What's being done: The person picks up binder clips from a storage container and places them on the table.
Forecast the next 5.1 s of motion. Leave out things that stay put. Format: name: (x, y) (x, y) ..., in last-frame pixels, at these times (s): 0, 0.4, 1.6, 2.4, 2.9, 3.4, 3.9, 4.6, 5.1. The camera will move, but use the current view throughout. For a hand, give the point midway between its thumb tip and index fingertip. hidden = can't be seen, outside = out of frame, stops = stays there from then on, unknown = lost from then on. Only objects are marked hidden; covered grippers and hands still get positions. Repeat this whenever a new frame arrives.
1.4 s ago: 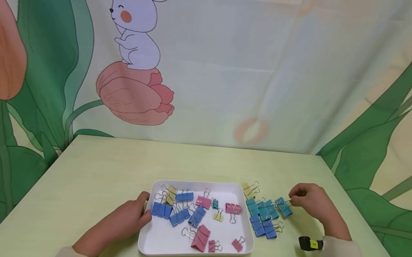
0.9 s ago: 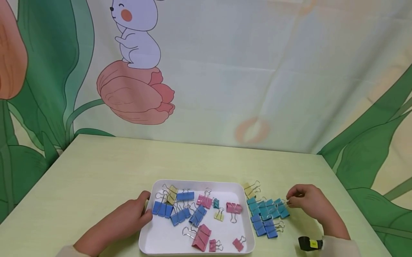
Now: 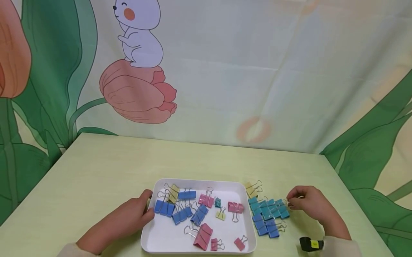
blue binder clip: (200, 214) (200, 214) (200, 214) (200, 214) (199, 219) (203, 219) (209, 217) (237, 206) (260, 206)
right hand: (274, 191) (274, 186) (218, 184) (186, 200) (189, 201) (194, 202) (199, 197) (232, 189) (258, 191)

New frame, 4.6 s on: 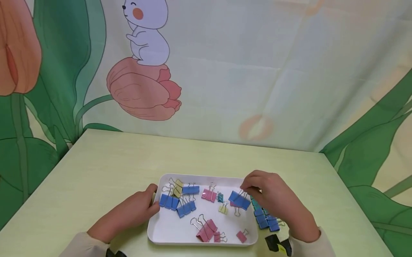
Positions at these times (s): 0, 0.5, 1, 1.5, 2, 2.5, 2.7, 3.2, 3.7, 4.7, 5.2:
blue binder clip: (239, 201) (262, 201) (283, 206) (294, 210) (291, 217) (284, 220) (284, 222) (282, 220) stops
right hand: (235, 184) (260, 186) (278, 193) (288, 197) (285, 200) (279, 203) (278, 204) (278, 204) (283, 201) (254, 193) (219, 184)

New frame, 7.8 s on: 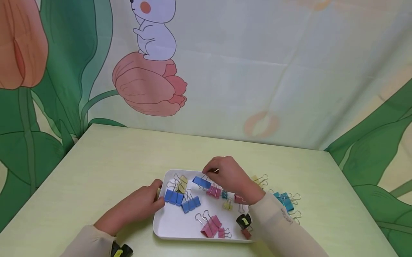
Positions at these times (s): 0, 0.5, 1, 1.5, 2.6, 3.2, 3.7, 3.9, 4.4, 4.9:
blue binder clip: (202, 183) (211, 183) (225, 184) (240, 186) (281, 188) (294, 192) (302, 194) (306, 198) (309, 207) (303, 218)
right hand: (200, 169) (213, 169) (227, 170) (241, 172) (281, 175) (291, 179) (300, 182) (303, 186) (303, 195) (298, 202)

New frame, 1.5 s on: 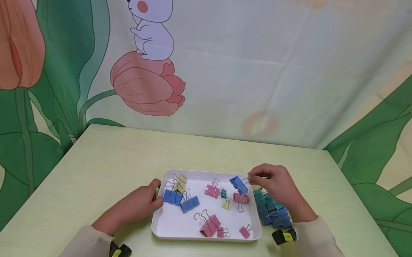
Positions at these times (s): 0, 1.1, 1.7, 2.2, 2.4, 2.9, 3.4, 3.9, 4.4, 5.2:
blue binder clip: (239, 185) (279, 187) (292, 191) (301, 193) (305, 196) (307, 206) (302, 216) (298, 218) stops
right hand: (240, 171) (280, 174) (290, 178) (299, 181) (302, 185) (302, 194) (297, 201) (293, 202) stops

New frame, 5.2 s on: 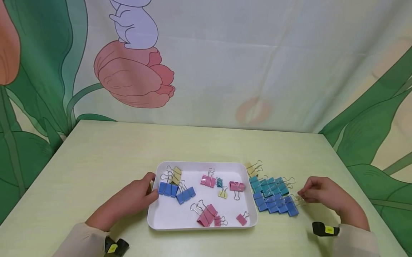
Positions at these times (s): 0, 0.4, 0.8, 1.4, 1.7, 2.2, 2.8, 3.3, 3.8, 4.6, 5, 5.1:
right hand: (287, 186) (289, 185) (289, 182) (278, 169) (262, 166) (234, 162) (204, 148) (180, 168) (176, 177) (182, 184) stops

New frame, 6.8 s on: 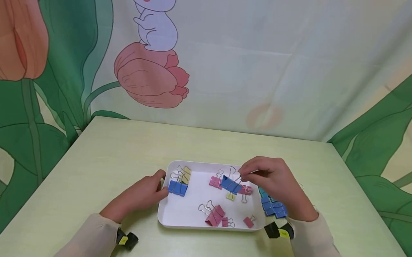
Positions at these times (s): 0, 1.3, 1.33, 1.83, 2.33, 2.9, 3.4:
blue binder clip: (230, 185) (290, 176) (291, 176) (310, 173) (325, 175) (335, 184) (326, 199)
right hand: (235, 170) (292, 165) (294, 165) (307, 161) (318, 161) (325, 169) (314, 181)

